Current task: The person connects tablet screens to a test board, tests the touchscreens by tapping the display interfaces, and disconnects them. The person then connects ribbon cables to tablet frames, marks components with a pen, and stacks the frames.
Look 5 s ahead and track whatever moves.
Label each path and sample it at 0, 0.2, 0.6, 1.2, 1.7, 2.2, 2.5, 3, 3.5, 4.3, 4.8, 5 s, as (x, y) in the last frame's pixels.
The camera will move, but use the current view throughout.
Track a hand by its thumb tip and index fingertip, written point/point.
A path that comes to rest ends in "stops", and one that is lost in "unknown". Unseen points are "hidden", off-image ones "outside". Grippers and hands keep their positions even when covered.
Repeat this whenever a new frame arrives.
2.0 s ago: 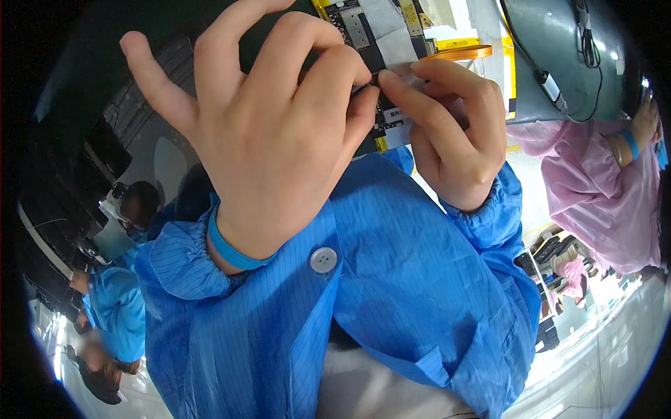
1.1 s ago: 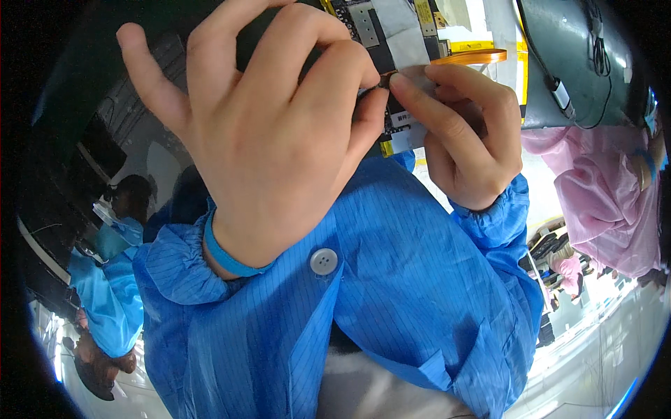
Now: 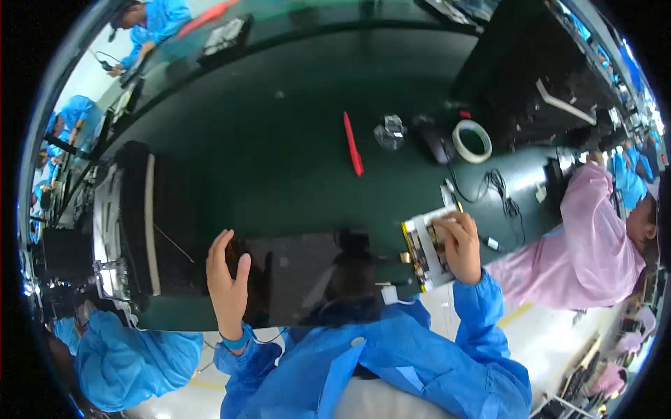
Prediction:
clear protective film: hidden hidden (304, 284) (304, 284) (304, 288) (301, 281) (297, 286) (298, 287) (298, 287) (269, 333) (317, 345) (371, 302)
left hand: (250, 254)/(238, 232) (238, 251)/(234, 227) (227, 264)/(221, 241) (348, 321)/(355, 299) (256, 318)/(226, 288) (232, 276)/(218, 254) (231, 243)/(230, 241) (197, 266)/(203, 245) (198, 284)/(211, 250) (214, 289)/(218, 262) (288, 389)/(295, 361) (220, 287)/(213, 262)
right hand: (447, 233)/(437, 222) (452, 232)/(440, 220) (457, 221)/(445, 211) (459, 237)/(453, 224) (398, 293)/(386, 284) (390, 298)/(376, 292) (374, 290)/(356, 280) (367, 301)/(365, 296) (358, 314)/(358, 312) (318, 388)/(315, 375) (353, 315)/(346, 316) (391, 252)/(395, 252)

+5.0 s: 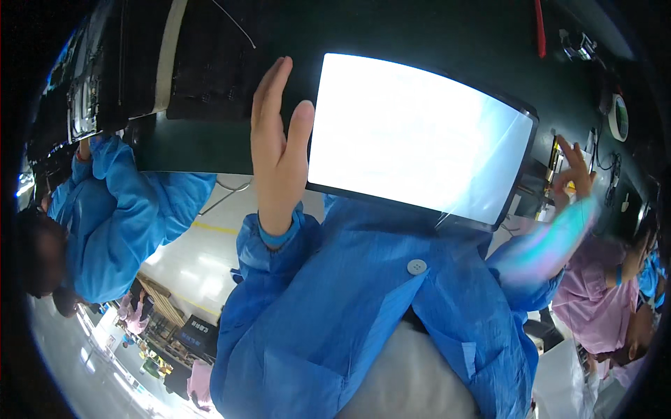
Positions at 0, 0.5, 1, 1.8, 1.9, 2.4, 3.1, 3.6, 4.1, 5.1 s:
clear protective film: (519, 215) (511, 221) (461, 196) (395, 142) (332, 128) (427, 149) (447, 141) hidden hidden (426, 161)
white USB charging cable: hidden hidden hidden hidden hidden hidden (566, 273) (553, 193) (529, 193) (535, 194)
left hand: (309, 107)/(299, 64) (297, 126)/(304, 69) (331, 167)/(349, 74) (283, 119)/(242, 85) (284, 119)/(247, 87) (441, 151)/(462, 123) (499, 155)/(527, 117) (508, 122)/(518, 94) (503, 165)/(539, 113) (376, 192)/(346, 113)
right hand: (561, 174)/(553, 172) (568, 196)/(563, 191) (507, 155)/(519, 156) (480, 116)/(458, 86) (489, 67)/(444, 28) (618, 243)/(610, 216) (564, 266)/(529, 249) (544, 209)/(534, 184) (526, 205)/(532, 185) (528, 205)/(537, 195)

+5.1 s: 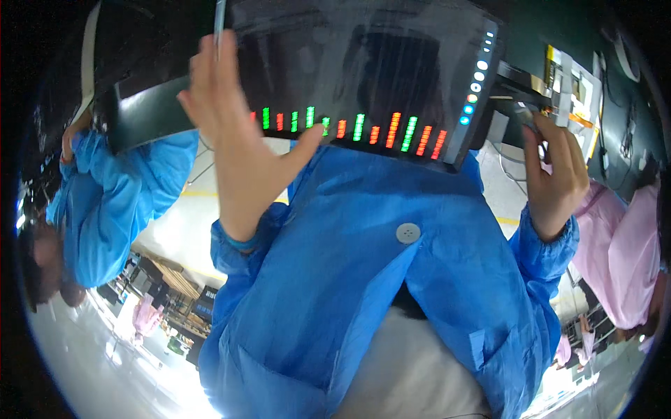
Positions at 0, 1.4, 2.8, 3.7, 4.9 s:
tablet screen with ribbon cables: (356, 73) (352, 66) (370, 60) (367, 63) (375, 57)
clear protective film: (356, 73) (341, 53) (354, 48) (348, 62) hidden
white USB charging cable: (526, 115) (492, 113) (496, 116) (500, 126) (495, 112)
left hand: (309, 120)/(233, 39) (480, 86)/(502, 13) (483, 86)/(505, 20) (205, 35)/(202, 15) (240, 41)/(224, 4)
right hand: (519, 130)/(529, 115) (488, 133)/(496, 113) (498, 134)/(503, 122) (500, 135)/(506, 131) (497, 147)/(496, 123)

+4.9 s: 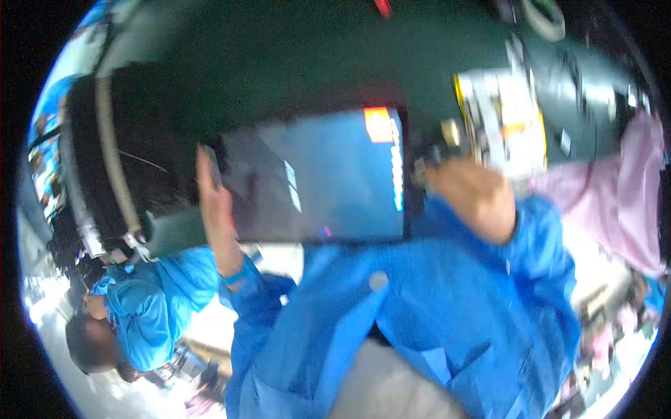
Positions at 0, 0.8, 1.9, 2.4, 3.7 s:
tablet screen with ribbon cables: (312, 176) (242, 228) stops
white USB charging cable: (421, 173) (431, 188) (431, 188) hidden hidden
right hand: (443, 196)/(432, 177) (536, 96)/(529, 86) unknown

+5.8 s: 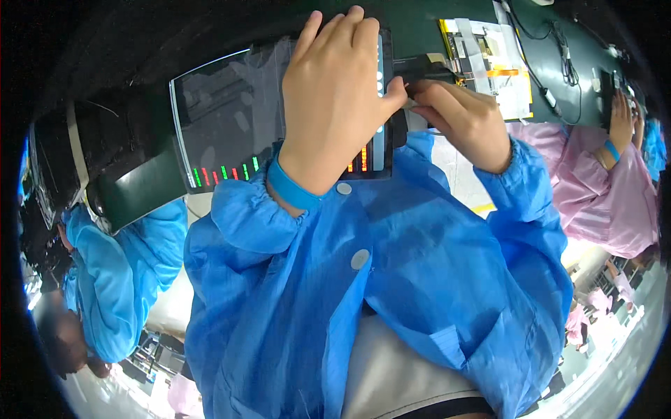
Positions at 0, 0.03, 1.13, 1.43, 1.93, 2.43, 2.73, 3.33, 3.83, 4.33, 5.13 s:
clear protective film: (267, 110) (267, 110) (277, 107) (280, 106) (280, 106) (280, 106) (280, 106) (275, 114) (280, 114) (282, 110) (289, 111)
white USB charging cable: (411, 103) (412, 102) (459, 119) (501, 148) hidden hidden hidden hidden hidden hidden hidden
black USB adapter cable: (548, 96) (548, 96) (548, 96) (548, 96) (548, 96) (548, 96) (511, 94) (408, 101) (407, 108) (418, 104) (458, 131)
left hand: (390, 72)/(377, 19) (388, 74)/(374, 19) (355, 82)/(304, 1) (216, 175)/(220, 157) (241, 209)/(238, 175) (287, 177)/(261, 122) (393, 165)/(407, 138) (137, 170)/(143, 127) (141, 169)/(154, 117) (170, 157)/(175, 104) (151, 158)/(159, 110)
right hand: (417, 111)/(424, 98) (418, 109)/(425, 97) (454, 125)/(459, 110) (509, 145)/(495, 142) (512, 139)/(501, 137) (524, 19)/(523, 13) (501, 4)/(514, 11) (427, 115)/(434, 103) (432, 123)/(427, 105) (421, 115)/(413, 102) outside

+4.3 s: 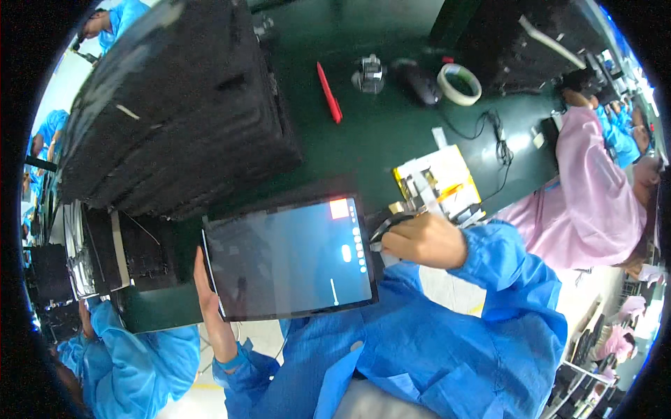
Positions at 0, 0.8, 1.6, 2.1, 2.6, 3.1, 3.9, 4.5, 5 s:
black USB adapter cable: (383, 244) (409, 258) (409, 258) (409, 258) (409, 258) (376, 250) (431, 235) (438, 229) (435, 229)
black computer mouse: (417, 84) (429, 64) (427, 69) (420, 76) (424, 98) (424, 98) (424, 98) (424, 98) hidden
left hand: (204, 288)/(202, 246) (185, 285)/(188, 247) (167, 290)/(169, 258) (176, 288)/(175, 258) (192, 270)/(192, 240) (195, 268)/(196, 239) (188, 262)/(191, 235) (203, 269)/(201, 240) (348, 335)/(346, 308)
right hand: (390, 249)/(382, 241) (424, 75)/(420, 52) (427, 82)/(421, 54) (430, 85)/(424, 59) (422, 220)/(428, 211) (396, 249)/(397, 243) (465, 217)/(465, 203) (477, 207)/(475, 202) (473, 209)/(469, 202)

